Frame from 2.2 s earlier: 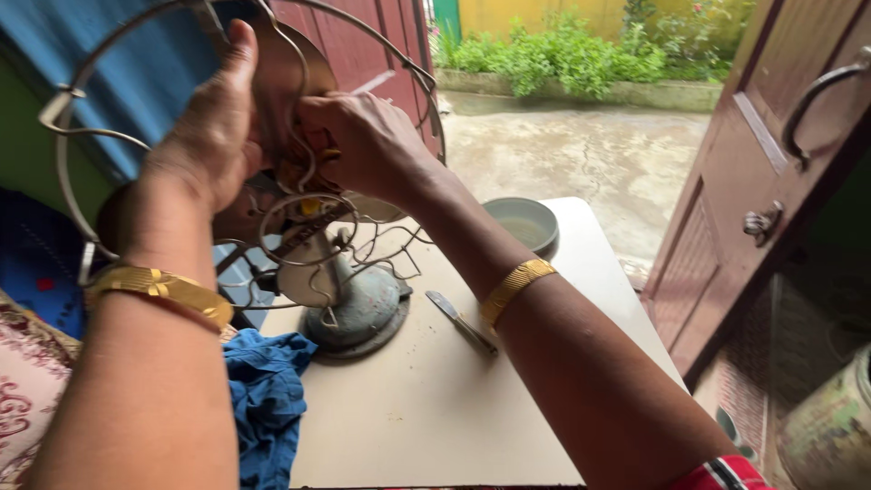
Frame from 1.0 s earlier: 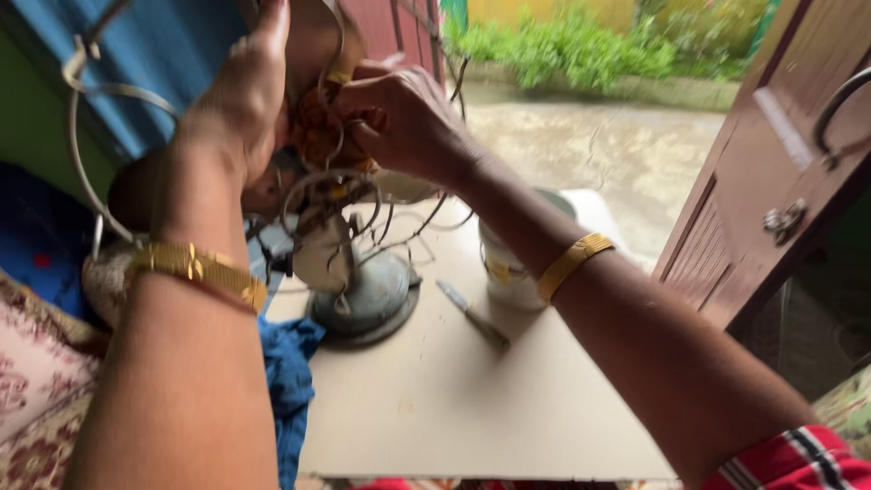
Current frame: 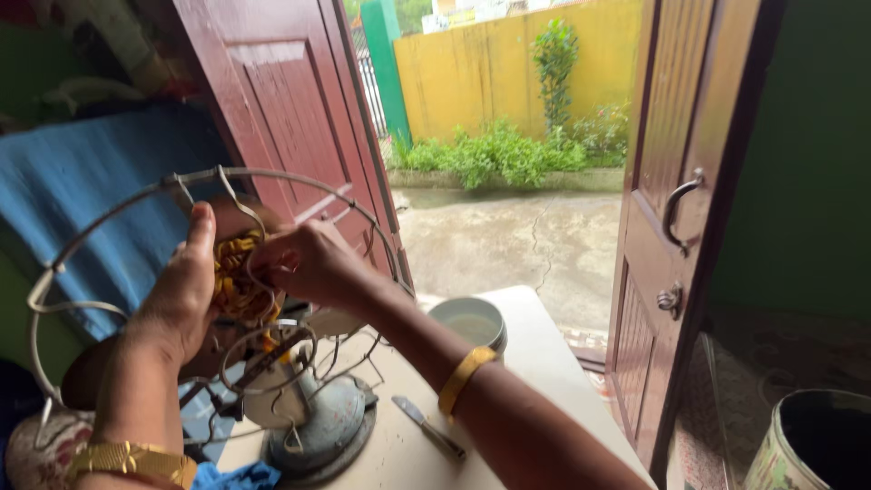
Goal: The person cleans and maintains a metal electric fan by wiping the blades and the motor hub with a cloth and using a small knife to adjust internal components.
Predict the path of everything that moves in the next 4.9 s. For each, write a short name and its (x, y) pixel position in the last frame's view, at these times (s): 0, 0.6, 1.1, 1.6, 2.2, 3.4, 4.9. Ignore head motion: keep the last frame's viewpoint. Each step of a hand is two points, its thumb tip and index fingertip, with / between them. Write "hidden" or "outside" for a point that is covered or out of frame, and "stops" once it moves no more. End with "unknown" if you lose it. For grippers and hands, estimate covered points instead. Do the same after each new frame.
metal table fan: (252, 340) (246, 351) (233, 361) (278, 353) (257, 353) (255, 351) (262, 350)
yellow-brown cleaning cloth: (242, 275) (243, 303) (245, 319) (269, 296) (273, 241) (311, 221) (333, 205)
left hand: (198, 211)/(241, 235) (189, 212)/(204, 240) (197, 212)/(236, 276) (233, 217)/(245, 259) (244, 227)/(271, 260) (260, 249)/(253, 276) (243, 237)/(201, 188)
right hand: (269, 274)/(248, 267) (275, 293)/(252, 294) (279, 297)/(265, 296) (287, 279)/(270, 275) (261, 260)/(278, 221) (343, 203)/(323, 196) (339, 207)/(337, 215)

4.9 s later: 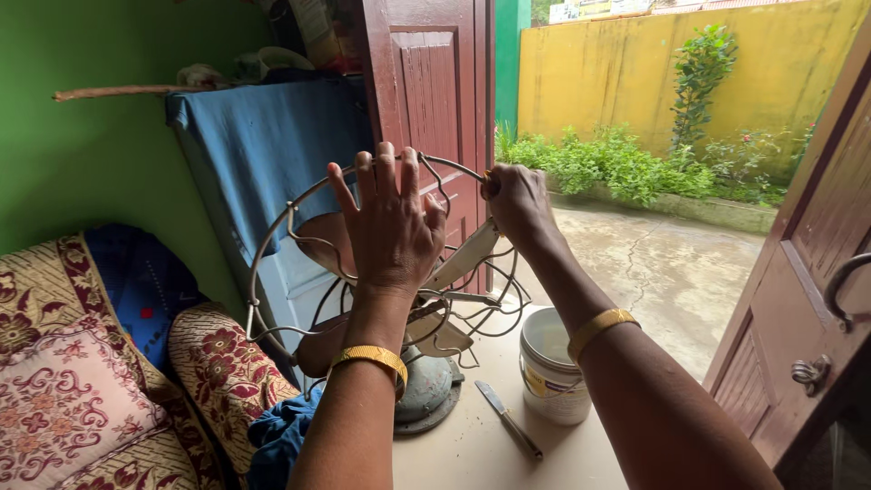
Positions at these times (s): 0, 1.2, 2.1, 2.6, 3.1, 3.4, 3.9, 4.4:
metal table fan: (422, 299) (440, 299) (425, 295) (427, 305) (435, 301) (438, 301) (439, 301) (424, 296)
yellow-brown cleaning cloth: (489, 181) hidden (394, 169) (378, 157) (357, 216) (387, 214) (376, 218) (366, 211)
left hand: (426, 198)/(404, 149) (448, 185)/(403, 136) (389, 160)/(372, 158) (391, 153)/(367, 163) (372, 169)/(351, 211) (399, 172)/(372, 189) (377, 186)/(382, 195) (348, 183)/(367, 180)
right hand: (493, 184)/(490, 192) (400, 141)/(410, 133) (430, 112)/(404, 108) (391, 160)/(393, 157) (422, 158)/(401, 154) (426, 167)/(425, 154) (383, 176)/(400, 167) (365, 139)/(355, 171)

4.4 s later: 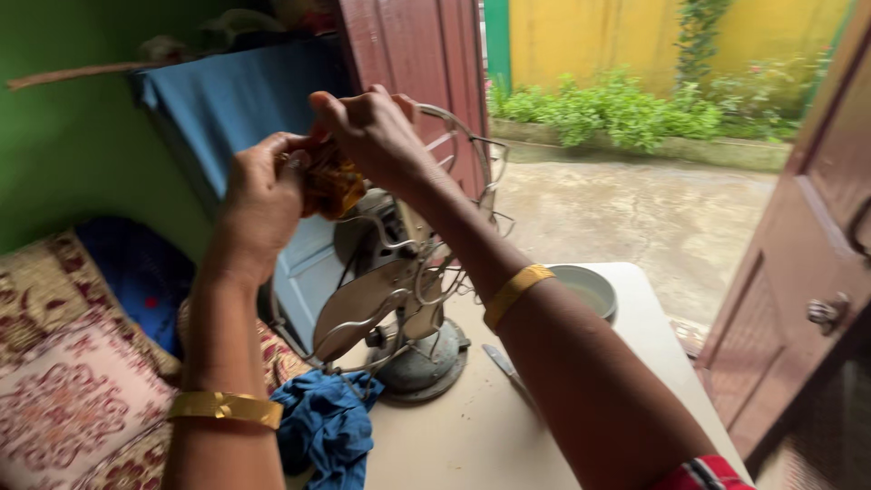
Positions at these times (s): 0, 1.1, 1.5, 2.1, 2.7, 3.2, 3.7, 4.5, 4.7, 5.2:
metal table fan: (401, 265) (379, 269) (371, 274) (390, 284) (404, 283) (411, 248) (410, 235) (429, 292) (410, 288) (377, 275)
yellow-brown cleaning cloth: (327, 180) (285, 255) (309, 219) (323, 236) (334, 236) (306, 258) (313, 281) (315, 265) (330, 235) (374, 153)
left hand: (302, 149)/(325, 145) (236, 223)/(261, 250) (263, 183)/(280, 217) (281, 167)/(294, 203) (304, 159)/(309, 198) (269, 210)/(281, 255) (269, 243)/(289, 282) (245, 192)/(292, 208) (158, 119)/(282, 132) (344, 133)/(339, 126)
right hand: (317, 98)/(315, 137) (290, 162)/(310, 165) (293, 155)/(310, 166) (283, 182)/(315, 174) (299, 174)/(325, 173) (296, 201)/(288, 180) (305, 218)/(307, 198) (277, 221)/(278, 209) (281, 182)/(253, 129) (382, 166)/(392, 155)

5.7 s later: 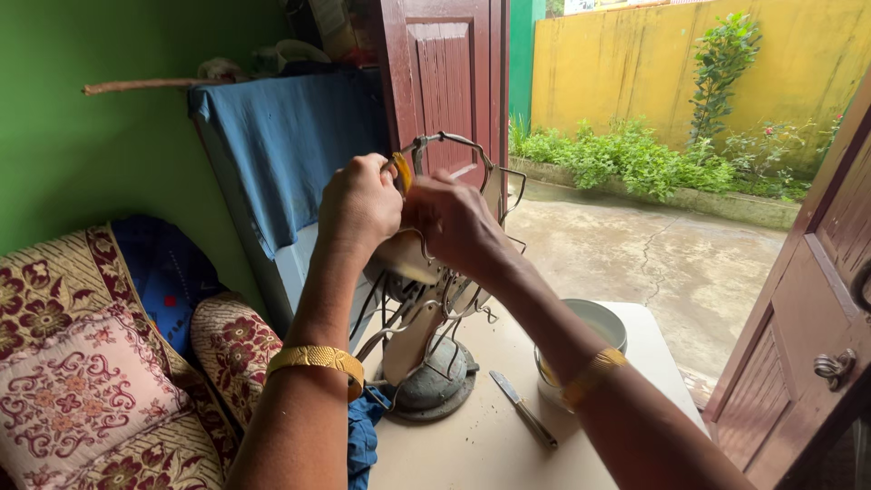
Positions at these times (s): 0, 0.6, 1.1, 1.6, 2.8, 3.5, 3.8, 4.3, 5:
yellow-brown cleaning cloth: (403, 177) (406, 153) (429, 180) (424, 212) hidden (420, 240) (447, 194) (508, 166) (490, 224)
left hand: (387, 171)/(390, 183) (394, 196)/(390, 198) (393, 193)/(393, 191) (391, 206)/(389, 190) (422, 201)/(400, 155) (407, 167)/(402, 159) (395, 160)/(396, 154) (432, 170)/(413, 153) (442, 157)/(441, 149)
right hand: (422, 216)/(415, 214) (410, 151)/(394, 140) (422, 196)/(416, 187) (416, 224)/(423, 226) (431, 237)/(425, 237) (438, 241)/(416, 227) (443, 196)/(448, 193) (526, 159)/(522, 139) (498, 206)/(486, 208)

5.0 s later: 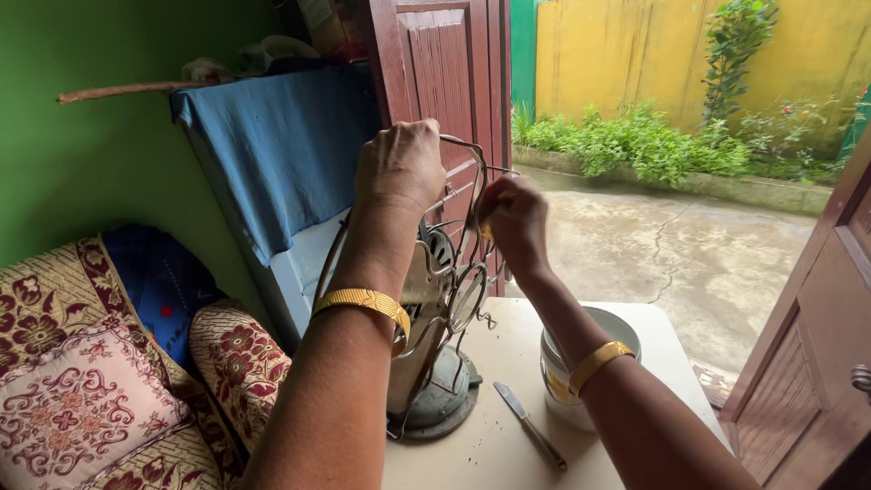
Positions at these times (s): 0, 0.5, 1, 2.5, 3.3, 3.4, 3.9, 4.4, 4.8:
metal table fan: (429, 286) (434, 291) (422, 286) (423, 282) (428, 282) (428, 280) (435, 277) (429, 294) (398, 264)
yellow-brown cleaning cloth: (487, 225) (504, 186) (471, 222) (453, 233) (459, 145) (463, 138) (474, 154) (481, 247) (475, 244)
left hand: (431, 153)/(430, 144) (473, 191)/(467, 175) (449, 196)/(449, 152) (418, 198)/(433, 139) (442, 175)/(439, 144) (432, 190)/(435, 139) (431, 185)/(439, 146) (447, 186)/(446, 184) (462, 269)/(460, 262)
right hand: (495, 205)/(483, 208) (513, 188)/(522, 173) (469, 209)/(483, 193) (467, 235)/(461, 228) (465, 130)/(465, 111) (460, 142)/(465, 126) (469, 171)/(487, 164) (462, 277)/(476, 263) (461, 289)/(467, 267)

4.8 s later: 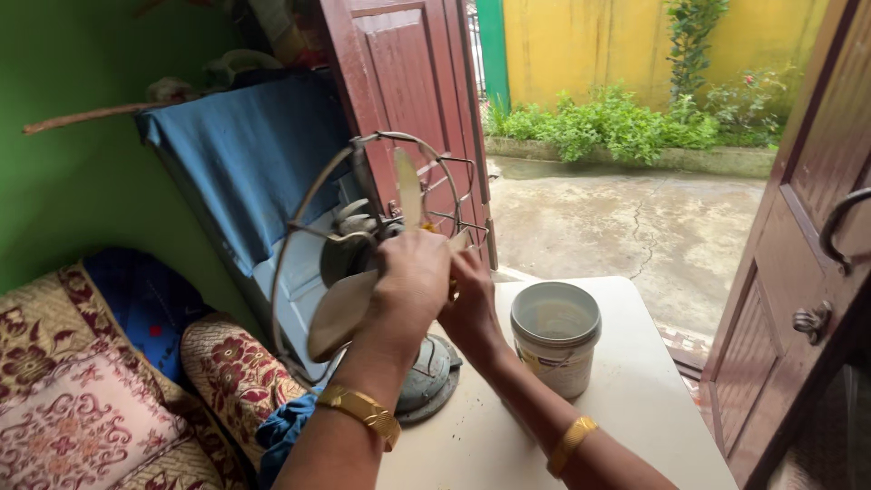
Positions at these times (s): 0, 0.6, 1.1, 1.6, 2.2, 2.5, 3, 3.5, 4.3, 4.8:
metal table fan: (370, 265) (370, 263) (377, 269) (413, 299) stops
yellow-brown cleaning cloth: (438, 238) (456, 261) (483, 231) (534, 241) (533, 297) (540, 301) (550, 307) (560, 312) (558, 275) (555, 280)
left hand: (429, 263)/(427, 257) (427, 252)/(420, 249) (462, 219)/(459, 210) (507, 241)/(500, 232) (530, 286)/(534, 275) (539, 287)/(536, 279) (542, 295)/(542, 280) (528, 292)/(534, 271) (551, 246)/(546, 246) (549, 263)/(541, 262)
right hand: (428, 282)/(432, 260) (459, 255)/(455, 245) (484, 220)/(477, 200) (529, 222)/(535, 214) (541, 306)/(541, 294) (535, 312)/(525, 302) (538, 319)/(532, 311) (534, 321)/(534, 316) (545, 254)/(543, 266) (541, 261)/(549, 262)

